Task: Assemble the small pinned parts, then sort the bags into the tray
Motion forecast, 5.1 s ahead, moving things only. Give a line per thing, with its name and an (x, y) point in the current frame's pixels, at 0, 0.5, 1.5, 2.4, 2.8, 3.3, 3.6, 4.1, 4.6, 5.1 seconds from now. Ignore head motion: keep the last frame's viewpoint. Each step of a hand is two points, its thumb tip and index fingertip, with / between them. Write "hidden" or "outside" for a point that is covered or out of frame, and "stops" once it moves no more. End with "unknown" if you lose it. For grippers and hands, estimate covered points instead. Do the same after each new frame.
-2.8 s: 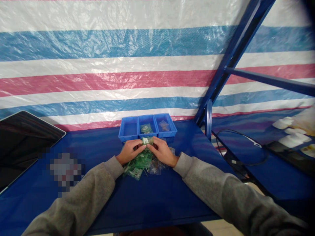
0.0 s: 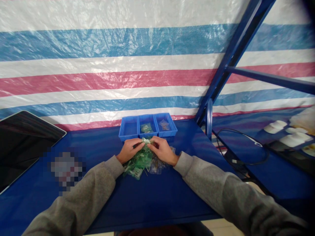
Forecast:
right hand: (148, 145)/(151, 148) (149, 146)/(152, 149) (150, 143)/(148, 145) (149, 144)/(150, 147) (148, 145)/(149, 145) (150, 143)/(149, 143) (149, 144)/(148, 142) (149, 145)/(149, 143) (149, 144)/(151, 146) (150, 144)/(151, 147)

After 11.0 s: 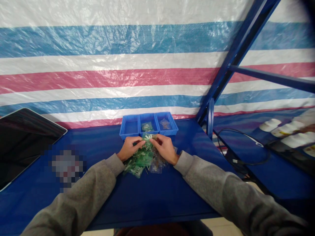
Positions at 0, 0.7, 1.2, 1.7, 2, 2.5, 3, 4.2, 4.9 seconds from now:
small clear bag of green pinned parts: (147, 138) (148, 139) (147, 136) (146, 126) stops
left hand: (145, 142)/(142, 149) (145, 142)/(144, 146) (144, 141)/(144, 144) (141, 137)/(143, 133) (140, 137)/(142, 133) (142, 141)/(145, 139) (143, 141)/(146, 136) (144, 143)/(143, 147) (145, 145)/(145, 144)
right hand: (151, 140)/(153, 144) (150, 143)/(152, 147) (152, 139)/(155, 144) (157, 130)/(155, 126) (156, 134)/(153, 135) (152, 142)/(153, 143) (150, 142)/(154, 144) (152, 140)/(152, 139) (150, 143)/(153, 147)

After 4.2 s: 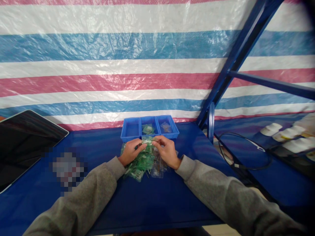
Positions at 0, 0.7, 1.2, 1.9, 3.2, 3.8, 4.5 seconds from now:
left hand: (146, 146)/(144, 149) (147, 147)/(146, 146) (146, 146)/(147, 145) (147, 147)/(148, 144) (147, 146)/(147, 145) (146, 145)/(145, 148) (145, 144)/(144, 148)
right hand: (154, 142)/(153, 142) (151, 146)/(155, 149) (151, 146)/(153, 149) (151, 146)/(153, 149) (151, 145)/(154, 149) (150, 145)/(152, 149) (151, 145)/(151, 148)

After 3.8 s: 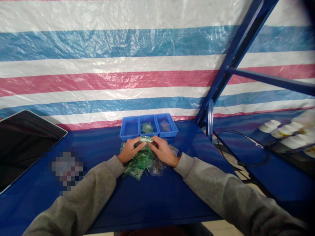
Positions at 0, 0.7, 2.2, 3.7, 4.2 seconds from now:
small clear bag of green pinned parts: (146, 140) (145, 140) (145, 139) (146, 141) (147, 128)
left hand: (145, 144)/(144, 146) (144, 142)/(143, 147) (146, 145)/(145, 137) (145, 145)/(143, 135) (140, 140)/(137, 130)
right hand: (149, 144)/(151, 147) (149, 144)/(150, 146) (150, 143)/(151, 145) (151, 142)/(153, 147) (154, 133)/(153, 128)

